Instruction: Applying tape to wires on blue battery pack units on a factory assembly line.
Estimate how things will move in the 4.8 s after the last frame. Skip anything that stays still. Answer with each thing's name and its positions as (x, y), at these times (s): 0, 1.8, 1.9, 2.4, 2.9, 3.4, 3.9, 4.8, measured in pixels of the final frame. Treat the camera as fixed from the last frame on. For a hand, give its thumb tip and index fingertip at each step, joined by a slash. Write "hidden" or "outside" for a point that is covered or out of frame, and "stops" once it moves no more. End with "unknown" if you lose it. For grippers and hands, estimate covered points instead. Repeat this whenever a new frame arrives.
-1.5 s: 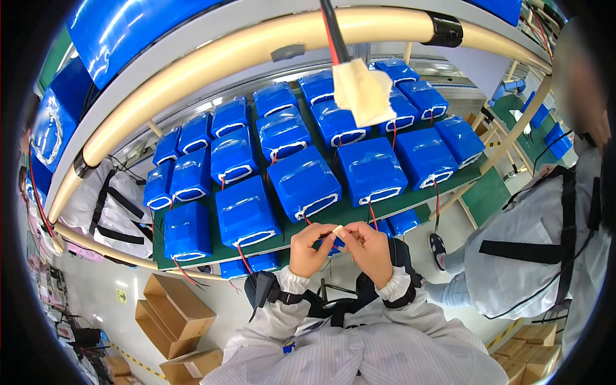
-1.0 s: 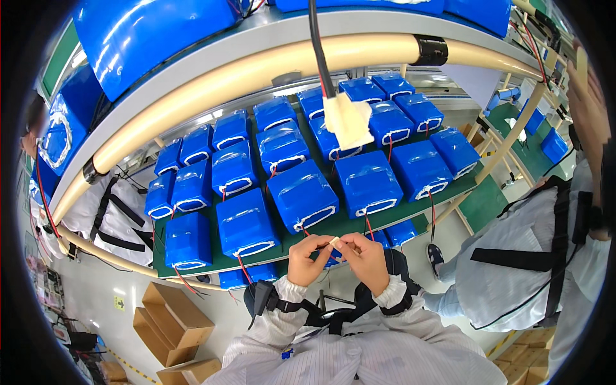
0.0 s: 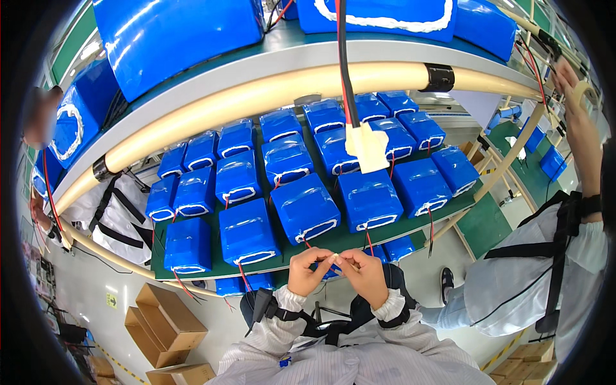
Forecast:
roll of beige masking tape: (336, 258) (334, 270) (332, 264) (333, 241) (335, 236) (338, 235) (332, 237) (341, 253)
left hand: (332, 259)/(332, 255) (326, 263)/(324, 260) (329, 266)/(327, 263) (330, 268)/(326, 264) (334, 265)/(328, 263) (333, 264)/(329, 262) (332, 264)/(321, 263) (325, 257)/(323, 258)
right hand: (338, 261)/(339, 258) (338, 249)/(331, 262) (334, 248)/(329, 258) (335, 248)/(334, 255) (337, 255)/(334, 251) (339, 246)/(336, 245) (336, 253)/(332, 249) (348, 261)/(343, 256)

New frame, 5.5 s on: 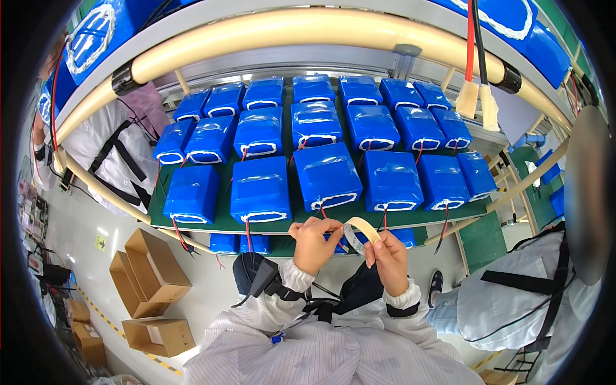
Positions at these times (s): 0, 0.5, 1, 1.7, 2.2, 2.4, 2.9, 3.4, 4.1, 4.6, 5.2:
roll of beige masking tape: (361, 237) (358, 241) (357, 245) (349, 246) (348, 240) (342, 241) (340, 236) (340, 235) (344, 241) (346, 221) (354, 248)
left hand: (341, 230)/(340, 228) (341, 232)/(341, 225) (339, 233)/(341, 227) (335, 231)/(335, 231) (330, 231)/(330, 231) (330, 232)/(332, 232) (338, 241)/(334, 233) (333, 243)/(328, 239) (337, 254)/(336, 250) (338, 250)/(333, 243) (336, 236)/(338, 233)
right hand: (377, 240)/(367, 247) (373, 252)/(365, 255) (367, 257)/(362, 258) (354, 264)/(354, 264) (348, 258)/(352, 244) (343, 246)/(345, 228) (342, 242)/(342, 238) (338, 247)/(339, 239) (347, 234)/(344, 226) (347, 233)/(346, 225) (369, 247)/(369, 226)

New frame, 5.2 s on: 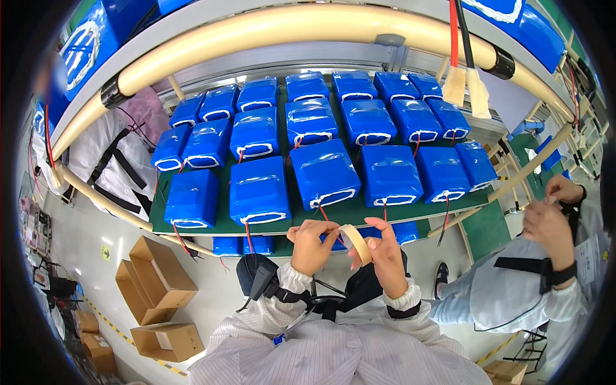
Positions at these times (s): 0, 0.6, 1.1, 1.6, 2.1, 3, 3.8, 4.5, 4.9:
roll of beige masking tape: (354, 244) (355, 247) (355, 238) (353, 237) (350, 232) hidden hidden hidden hidden
left hand: (337, 233)/(338, 229) (346, 242)/(347, 236) (345, 242)/(345, 236) (340, 243)/(341, 240) (341, 243)/(339, 241) (323, 233)/(319, 231) (330, 231)/(327, 227) (328, 212)/(326, 209) (341, 224)/(333, 224)
right hand: (368, 243)/(368, 222) (354, 240)/(351, 232) (347, 250)/(354, 228) (347, 251)/(354, 227) (350, 246)/(346, 241) (327, 231)/(327, 225) (327, 231)/(325, 223) (330, 217)/(331, 209) (334, 226)/(334, 220)

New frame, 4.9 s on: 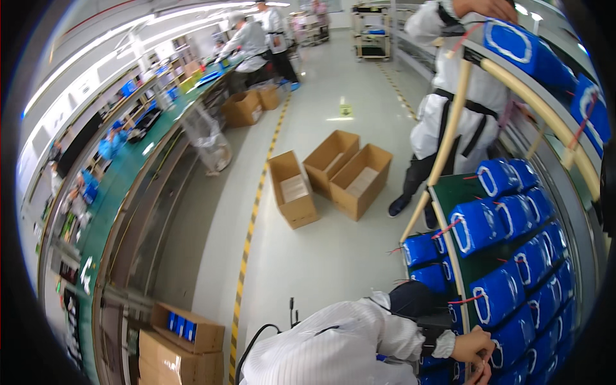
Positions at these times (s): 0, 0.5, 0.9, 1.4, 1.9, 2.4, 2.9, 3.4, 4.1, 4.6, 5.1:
roll of beige masking tape: hidden hidden (468, 384) (477, 370) outside (451, 365) (433, 356) (423, 361) (424, 383) (421, 384) outside
left hand: (480, 368)/(479, 362) (461, 375)/(466, 377) (467, 383)/(468, 380) (476, 368)/(476, 366) (473, 355)/(474, 352) (476, 315)/(481, 312) (467, 305)/(466, 301) (399, 344)/(402, 336) (450, 365)/(457, 357) (449, 355)/(443, 357) outside
right hand: (483, 365)/(484, 362) (461, 384)/(465, 378) (458, 380)/(466, 376) (470, 370)/(472, 367) outside (455, 369)/(456, 361) (441, 362)/(439, 355) (426, 366)/(424, 360) outside/(429, 383) outside/(427, 384) outside

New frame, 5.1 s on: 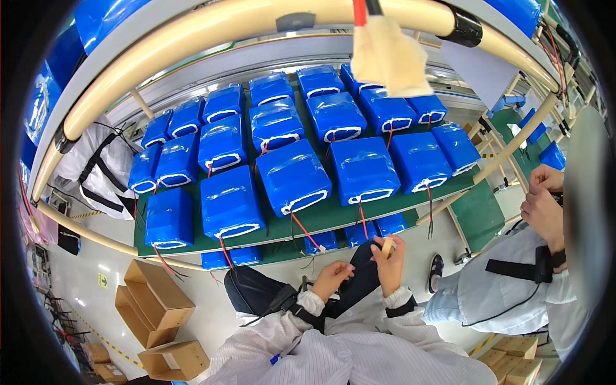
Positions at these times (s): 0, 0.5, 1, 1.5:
roll of beige masking tape: (386, 248) (381, 249) (370, 237) (373, 238)
left hand: (349, 266)/(351, 268) (364, 242)/(369, 244) (356, 244)/(363, 248) (354, 255)/(361, 264)
right hand: (376, 247)/(390, 237) (369, 248)/(380, 240) (358, 239)/(369, 229) (359, 240)/(374, 230)

